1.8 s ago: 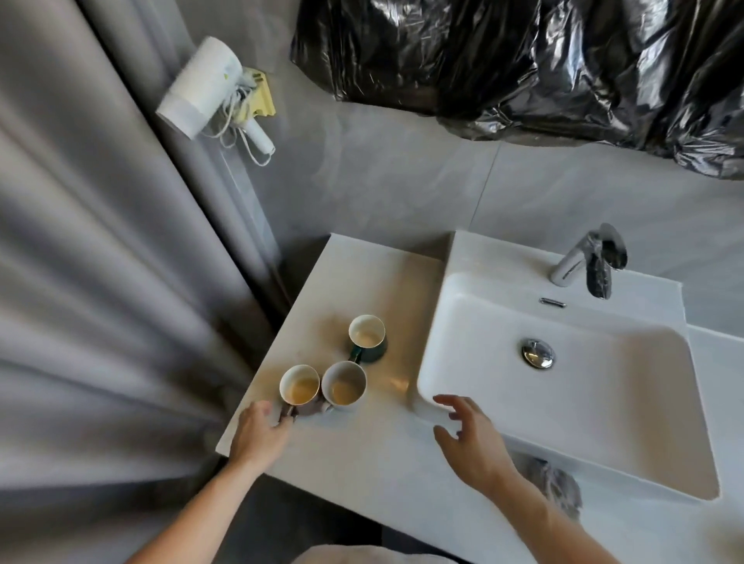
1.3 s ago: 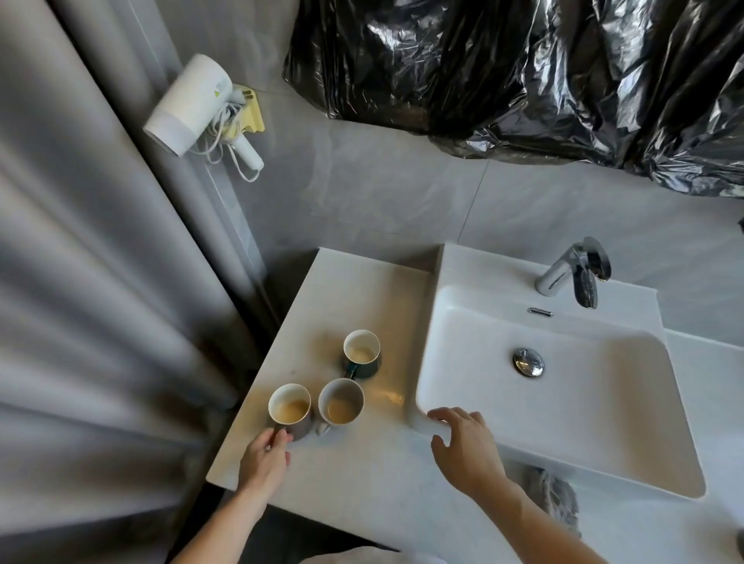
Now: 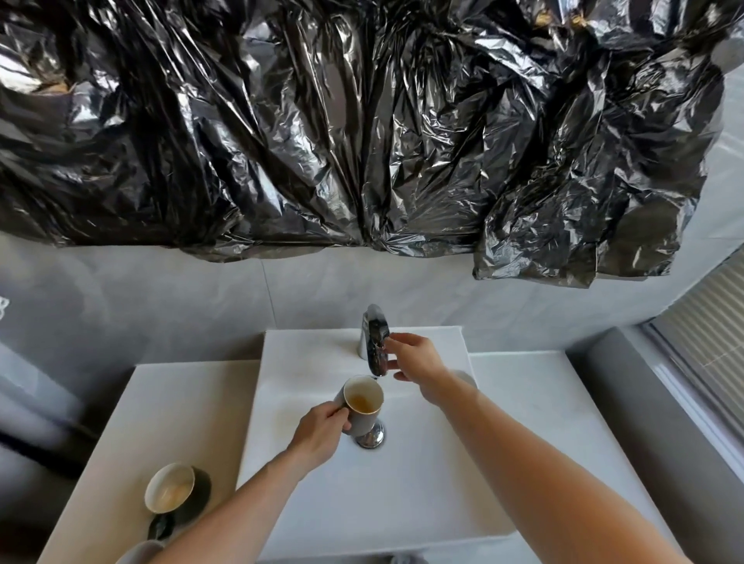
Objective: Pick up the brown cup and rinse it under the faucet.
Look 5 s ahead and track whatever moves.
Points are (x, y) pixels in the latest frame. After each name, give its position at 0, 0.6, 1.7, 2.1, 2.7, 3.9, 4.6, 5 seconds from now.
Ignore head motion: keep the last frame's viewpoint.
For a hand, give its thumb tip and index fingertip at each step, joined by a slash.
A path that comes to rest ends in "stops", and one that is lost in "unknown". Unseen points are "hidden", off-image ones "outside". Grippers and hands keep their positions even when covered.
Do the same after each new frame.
brown cup: (362, 404) (375, 394) (378, 397) (379, 400) (377, 404) (376, 400) (377, 405) (364, 404)
left hand: (342, 412)/(347, 428) (355, 405)/(362, 416) (357, 406)/(362, 423) (359, 412)/(361, 429) (357, 413)/(359, 431) (359, 407)/(355, 424) (358, 408)/(351, 426) (357, 406)/(344, 424)
right hand: (388, 344)/(384, 341) (384, 340)/(381, 340) (389, 327)/(385, 325) (421, 369)/(415, 363) (481, 461)/(493, 425) (493, 469)/(489, 434) stops

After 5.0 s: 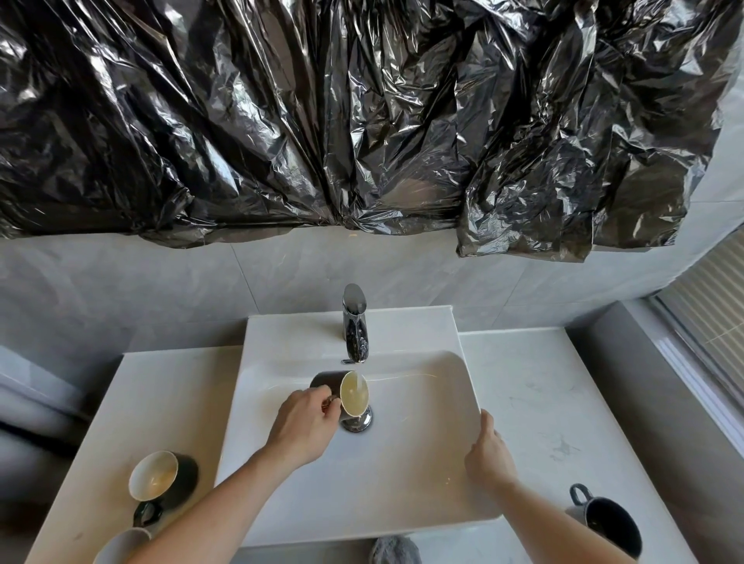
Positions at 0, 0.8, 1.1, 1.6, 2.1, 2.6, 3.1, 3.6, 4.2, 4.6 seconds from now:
brown cup: (342, 392) (335, 373) (355, 379) (362, 392) (348, 396) (343, 380) (360, 390) (375, 404) (364, 388) (352, 409)
left hand: (334, 394)/(320, 413) (328, 402)/(334, 398) (346, 423)/(341, 422) (350, 408)/(342, 420) (323, 418)/(323, 431) (320, 397)/(317, 409) (338, 384)/(341, 391) (372, 372)/(379, 394) (385, 396)/(373, 405) (340, 426)/(334, 447)
right hand: (481, 455)/(479, 415) (482, 456)/(479, 416) (479, 457)/(479, 416) (438, 409)/(449, 385) (370, 383)/(363, 373) (363, 365)/(354, 368) (371, 363)/(362, 386) (386, 409)/(364, 416) (382, 421)/(372, 417) (375, 419)/(368, 401)

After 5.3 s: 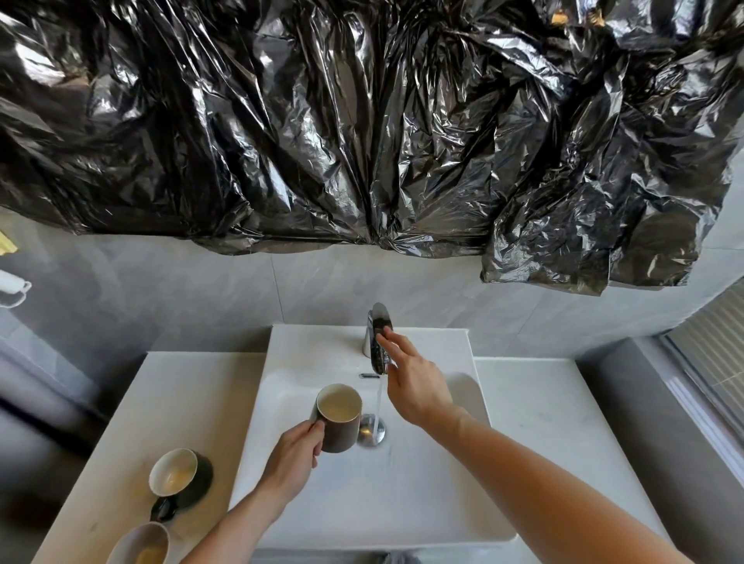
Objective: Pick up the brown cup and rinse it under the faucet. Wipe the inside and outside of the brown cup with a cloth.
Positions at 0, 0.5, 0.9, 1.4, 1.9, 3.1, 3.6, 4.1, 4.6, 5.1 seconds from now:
brown cup: (338, 416) (325, 452) (322, 444) (309, 451) (313, 496) (322, 434) (318, 434) (321, 431) (339, 424) (333, 414)
gray cloth: (400, 558) (400, 558) (400, 558) outside outside (377, 410) (365, 395) (375, 414) (385, 435) (389, 404)
left hand: (318, 425)/(313, 451) (314, 448)/(296, 476) (312, 476)/(315, 480) (296, 483)/(299, 490) (302, 477)/(272, 505) (301, 392)/(292, 444) (301, 384)/(306, 436) (335, 409)/(333, 409) (337, 410)/(328, 387) (360, 398)/(342, 367)
right hand: (396, 367)/(379, 332) (449, 517)/(431, 491) outside outside outside (372, 417)/(344, 407) (357, 435)/(351, 381) (366, 417)/(356, 381) (387, 404)/(372, 383) (373, 426)/(377, 378)

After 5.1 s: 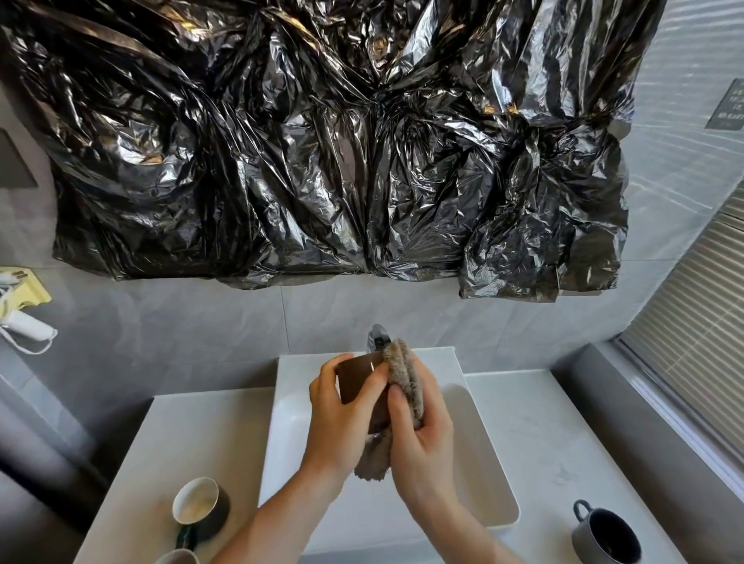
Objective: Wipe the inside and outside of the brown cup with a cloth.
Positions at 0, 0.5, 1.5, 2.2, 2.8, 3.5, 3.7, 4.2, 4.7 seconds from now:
brown cup: (364, 386) (354, 382) (383, 381) (354, 367) (382, 378) (382, 384) (375, 379) (389, 379) (404, 377)
gray cloth: (398, 398) (380, 390) (422, 380) (380, 386) (407, 419) (422, 405) (414, 395) (425, 406) (438, 416)
left hand: (386, 365)/(365, 355) (369, 360)/(362, 351) (389, 355)/(366, 341) (368, 346)/(379, 347) (379, 366)/(380, 349) (400, 378)/(388, 352) (396, 363)/(391, 349) (420, 387)/(395, 346) (434, 415)/(399, 336)
right hand: (396, 387)/(395, 353) (383, 395)/(377, 346) (432, 369)/(408, 358) (385, 393)/(384, 342) (424, 365)/(399, 359) (438, 359)/(417, 357) (424, 368)/(403, 344) (435, 374)/(411, 357) (445, 363)/(420, 360)

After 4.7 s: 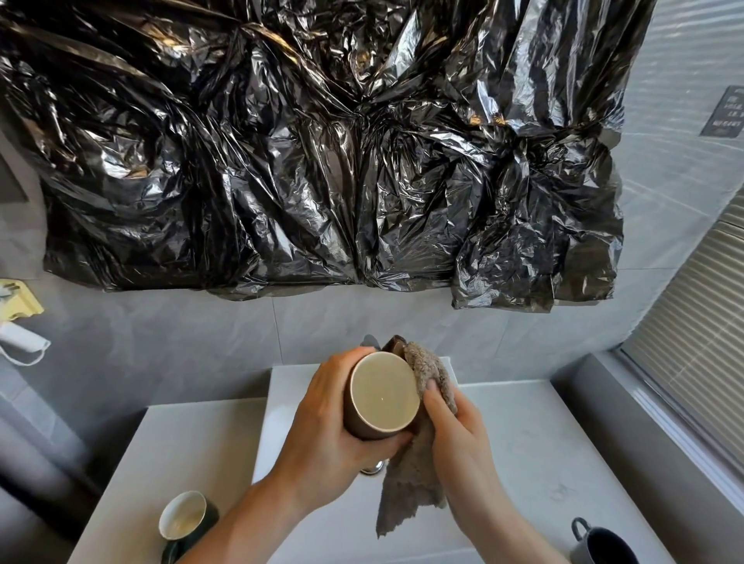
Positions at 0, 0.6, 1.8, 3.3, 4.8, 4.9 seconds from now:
brown cup: (381, 395) (381, 398) (375, 402) (383, 390) (347, 459) (329, 482)
gray cloth: (415, 436) (426, 429) (407, 472) (377, 452) (439, 530) (435, 548)
left hand: (411, 435)/(377, 353) (409, 441)/(379, 361) (370, 438)/(378, 368) (394, 401)/(388, 358) (366, 501)/(350, 438) (350, 526)/(334, 457)
right hand: (423, 380)/(398, 377) (421, 392)/(409, 398) (401, 425)/(406, 434) (385, 404)/(370, 393) (447, 508)/(427, 494) (437, 528)/(418, 506)

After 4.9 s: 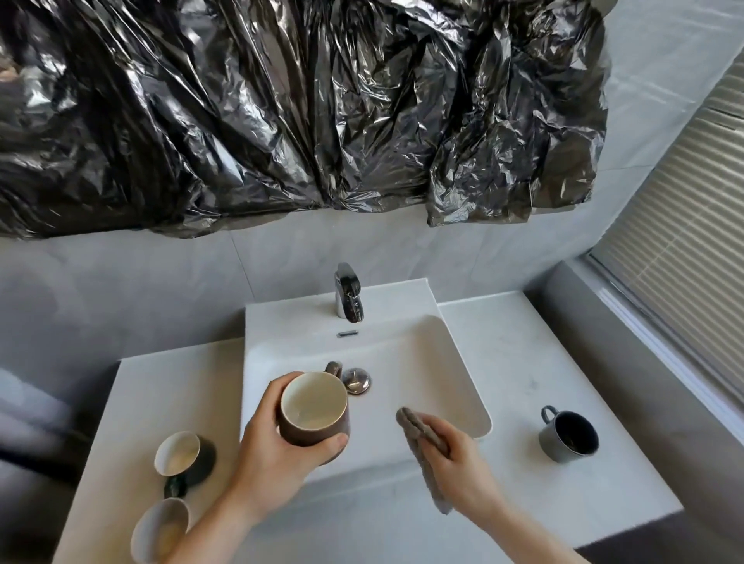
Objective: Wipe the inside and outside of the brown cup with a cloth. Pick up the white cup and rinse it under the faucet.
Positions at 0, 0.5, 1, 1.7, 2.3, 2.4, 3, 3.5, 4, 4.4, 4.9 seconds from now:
brown cup: (314, 412) (296, 510) (360, 547) (556, 499) (609, 490) (605, 482) (618, 479) (618, 479) (618, 479) (618, 479) hidden
white cup: (160, 531) (160, 531) (160, 531) (160, 531) (160, 531) (160, 531) (160, 531) (160, 531) (171, 534) (173, 524) (290, 408)
gray cloth: (423, 451) (400, 516) (416, 558) (416, 558) (440, 533) (435, 534) (439, 530) (391, 544) (383, 536) (347, 540) (347, 540)
left hand: (340, 447)/(317, 387) (312, 563)/(295, 481) outside/(369, 517) (482, 513)/(478, 478) (463, 546)/(447, 516) (446, 548)/(438, 518) (428, 545)/(412, 519) outside outside (131, 563)/outside (251, 419)/(252, 437)
right hand: (424, 436)/(404, 419) (391, 530)/(375, 508) (384, 519)/(372, 513) (592, 494)/(594, 527) (659, 497)/(658, 522) (656, 488)/(655, 516) (521, 503)/(515, 486) (387, 528)/(377, 502) (356, 553)/(353, 531) (332, 539)/(324, 530) (352, 323)/(354, 316)

